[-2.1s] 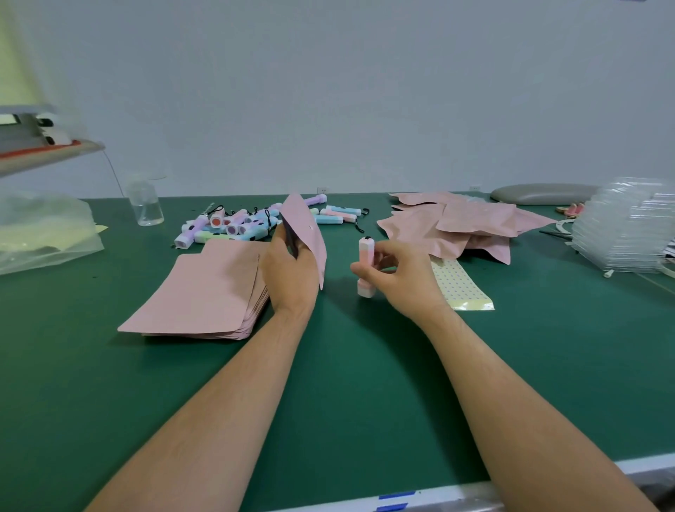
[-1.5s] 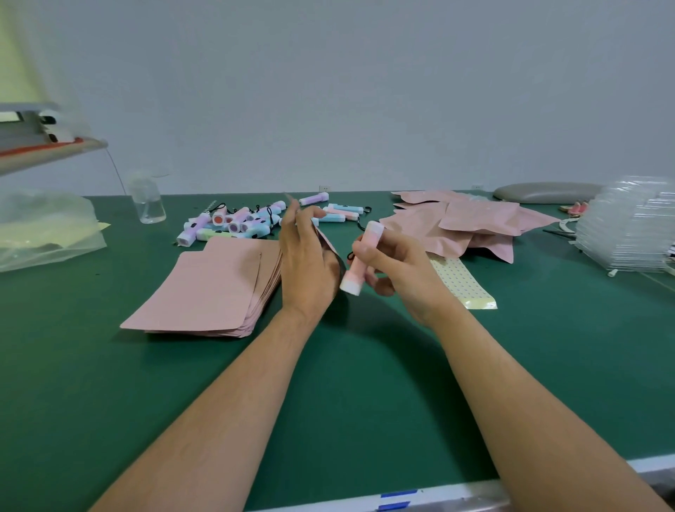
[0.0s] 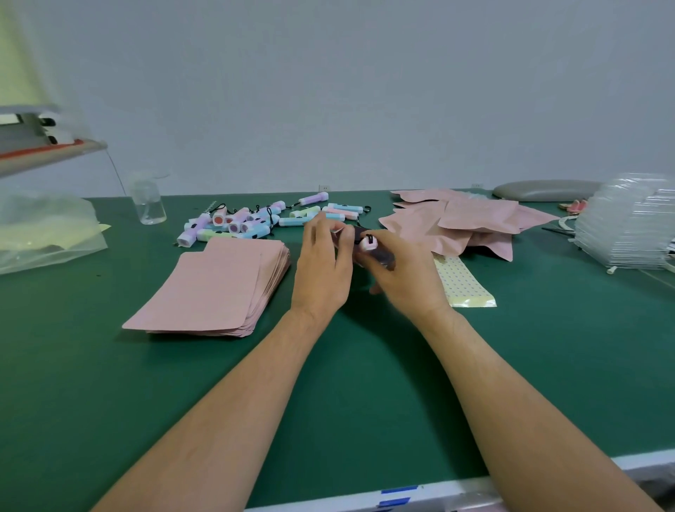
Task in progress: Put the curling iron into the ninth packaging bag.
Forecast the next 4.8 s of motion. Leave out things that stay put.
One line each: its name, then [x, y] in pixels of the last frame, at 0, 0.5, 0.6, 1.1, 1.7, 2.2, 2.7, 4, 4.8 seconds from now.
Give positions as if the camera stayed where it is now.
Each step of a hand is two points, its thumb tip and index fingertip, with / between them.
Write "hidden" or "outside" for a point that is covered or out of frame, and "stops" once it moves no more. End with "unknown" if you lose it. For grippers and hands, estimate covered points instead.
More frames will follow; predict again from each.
small pink curling iron: [368, 245] [365, 255] [363, 258] [361, 251] [358, 249] [357, 252] hidden hidden hidden
pink packaging bag: [371, 251] [357, 245] [359, 247] [352, 242] [356, 242] [354, 244] [352, 245] [365, 242] [346, 229]
left hand: [345, 229]/[343, 230] [335, 226]/[332, 225] [333, 226]/[332, 227] [326, 225]/[328, 237] [332, 226]/[332, 232] [326, 226]/[326, 242] [332, 225]/[328, 228] [339, 225]/[342, 245] [310, 214]/[317, 230]
right hand: [357, 248]/[356, 236] [354, 256]/[348, 241] [358, 265]/[349, 249] [361, 266]/[360, 249] [367, 243]/[365, 241] [389, 243]/[373, 244] [367, 257]/[368, 263] [371, 271]/[365, 268] [383, 243]/[390, 208]

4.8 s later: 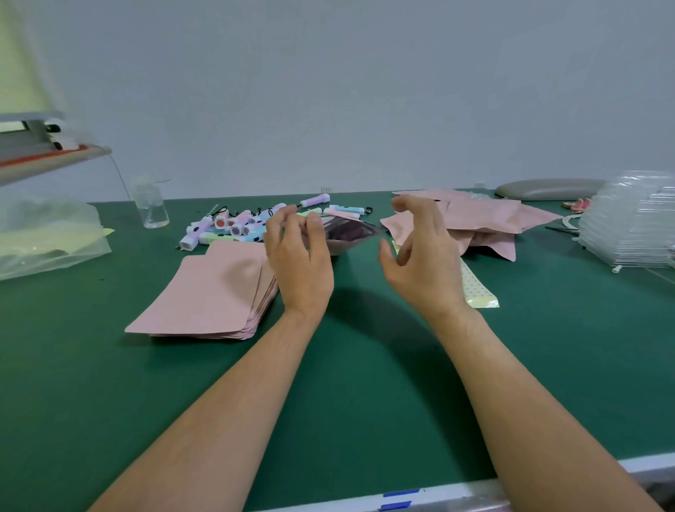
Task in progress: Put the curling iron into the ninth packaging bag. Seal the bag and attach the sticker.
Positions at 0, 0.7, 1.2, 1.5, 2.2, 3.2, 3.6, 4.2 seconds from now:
pink packaging bag: [346, 231] [364, 220] [368, 280] [366, 304] [367, 310] [359, 325] [354, 314] [355, 294]
yellow sticker sheet: [475, 287] [475, 287] [475, 287] [475, 287] [475, 287] [475, 287] [475, 287] [427, 277]
left hand: [311, 216]/[318, 232] [332, 218]/[330, 214] [351, 247]/[353, 256] [352, 250]/[351, 257] [356, 253]/[349, 252] [366, 262]/[350, 234] [347, 260]/[331, 239] [316, 259]/[295, 238]
right hand: [384, 245]/[390, 209] [430, 202]/[422, 207] [422, 227]/[430, 254] [402, 237]/[412, 266] [388, 247]/[393, 268] [368, 258]/[384, 234] [460, 229]/[452, 227] [415, 313]/[426, 270]

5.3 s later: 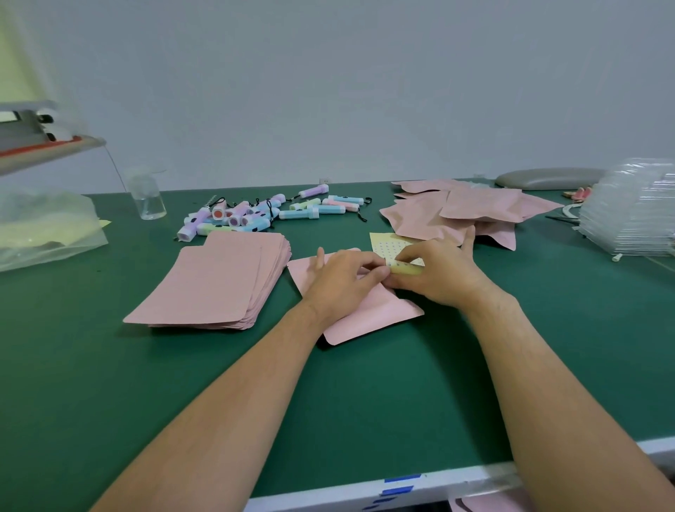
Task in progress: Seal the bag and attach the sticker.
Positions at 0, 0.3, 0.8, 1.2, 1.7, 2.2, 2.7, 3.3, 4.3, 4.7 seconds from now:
yellow sticker sheet: [397, 253] [396, 251] [389, 249] [387, 248] [390, 252] [405, 255] [431, 261] stops
left hand: [383, 261]/[386, 273] [381, 259]/[385, 271] [380, 259]/[391, 268] [380, 259]/[391, 266] [380, 262]/[388, 271] [386, 271]/[382, 265] [374, 244]/[370, 242] [362, 233]/[347, 218] [317, 229]/[341, 236] [315, 229]/[338, 234]
right hand: [382, 271]/[396, 266] [390, 267]/[390, 244] [390, 267]/[394, 267] [391, 265]/[391, 267] [402, 258]/[404, 269] [432, 253]/[428, 263] [369, 239]/[360, 246] [372, 239]/[352, 241] [325, 302]/[326, 310] [333, 266]/[337, 275]

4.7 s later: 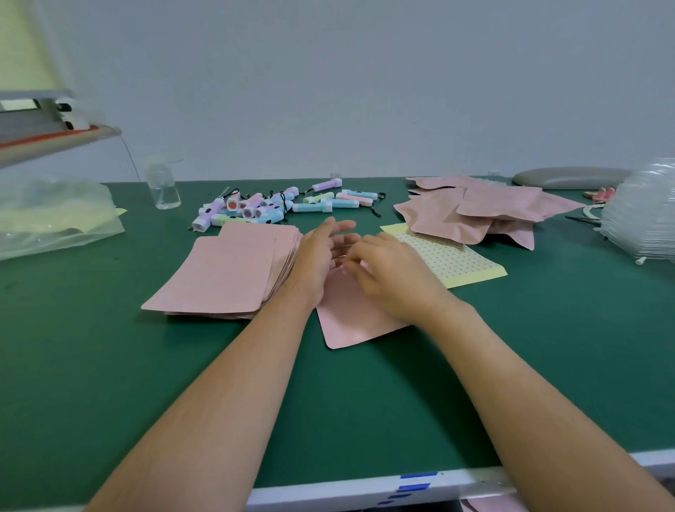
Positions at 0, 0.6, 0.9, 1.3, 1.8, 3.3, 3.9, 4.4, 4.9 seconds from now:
pink packaging bag: [353, 306] [362, 300] [366, 276] [368, 259] [378, 221] [353, 208] [478, 183] [519, 191] [519, 191]
left hand: [330, 222]/[353, 228] [353, 250]/[354, 234] [330, 226]/[337, 212] [329, 212]/[321, 194] [387, 230]/[383, 226] [366, 213]/[355, 208] [325, 212]/[333, 213] [317, 215]/[325, 214] [290, 260]/[268, 205]
right hand: [349, 260]/[352, 269] [384, 256]/[390, 277] [404, 248]/[404, 258] [430, 232]/[424, 236] [454, 215]/[442, 222] [403, 219]/[413, 218] [506, 198]/[500, 218] [464, 225]/[463, 216] [385, 257]/[374, 252]

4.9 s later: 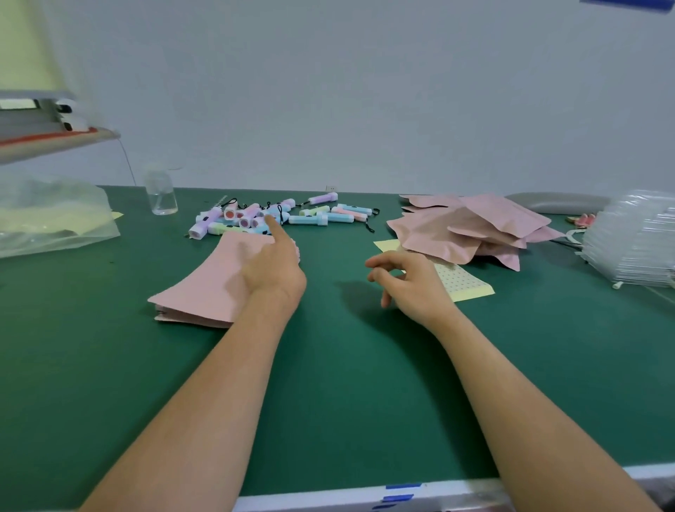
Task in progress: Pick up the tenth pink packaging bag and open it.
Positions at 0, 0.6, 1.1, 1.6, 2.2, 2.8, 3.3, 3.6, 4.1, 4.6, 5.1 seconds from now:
pink packaging bag: [218, 279] [354, 236] [380, 238] [386, 238] [361, 222] [386, 234] [384, 252] [394, 252] [391, 253] [384, 252] [373, 226]
left hand: [284, 271]/[265, 216] [375, 264]/[392, 250] [394, 247]/[389, 243] [373, 239]/[386, 263] [369, 248]/[372, 263] [357, 248]/[353, 272] [368, 265]/[378, 276] [364, 268]/[365, 289] [364, 269]/[377, 260] [347, 251]/[345, 274] [337, 237]/[339, 221]
right hand: [377, 272]/[367, 267] [406, 244]/[402, 252] [391, 244]/[389, 265] [372, 253]/[388, 272] [378, 256]/[381, 270] [369, 253]/[377, 278] [377, 261]/[373, 284] [376, 267]/[386, 292] [375, 269]/[386, 295] [362, 275]/[382, 300] [387, 262]/[389, 284]

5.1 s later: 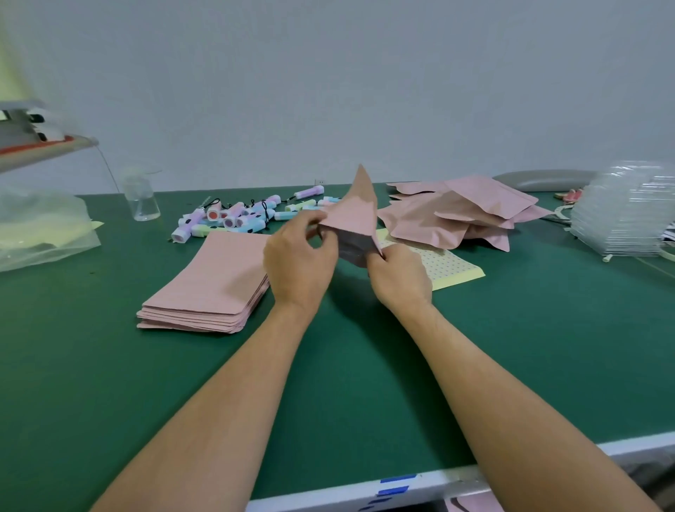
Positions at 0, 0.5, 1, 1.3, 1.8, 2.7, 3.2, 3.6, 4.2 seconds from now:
pink packaging bag: [354, 216] [355, 221] [350, 214] [351, 221] [358, 230] [353, 223] [349, 273] [346, 261] [361, 255]
left hand: [320, 230]/[322, 213] [334, 252]/[344, 222] [339, 257]/[342, 235] [331, 257]/[342, 233] [338, 251]/[353, 223] [344, 255]/[363, 229] [303, 213]/[302, 206] [287, 230]/[295, 230] [320, 220]/[306, 205]
right hand: [374, 252]/[378, 275] [357, 261]/[373, 280] [365, 247]/[381, 269] [378, 245]/[393, 269] [374, 242]/[385, 236] [384, 256]/[391, 250] [386, 266]/[376, 276] [399, 260]/[389, 266] [398, 265]/[385, 261]

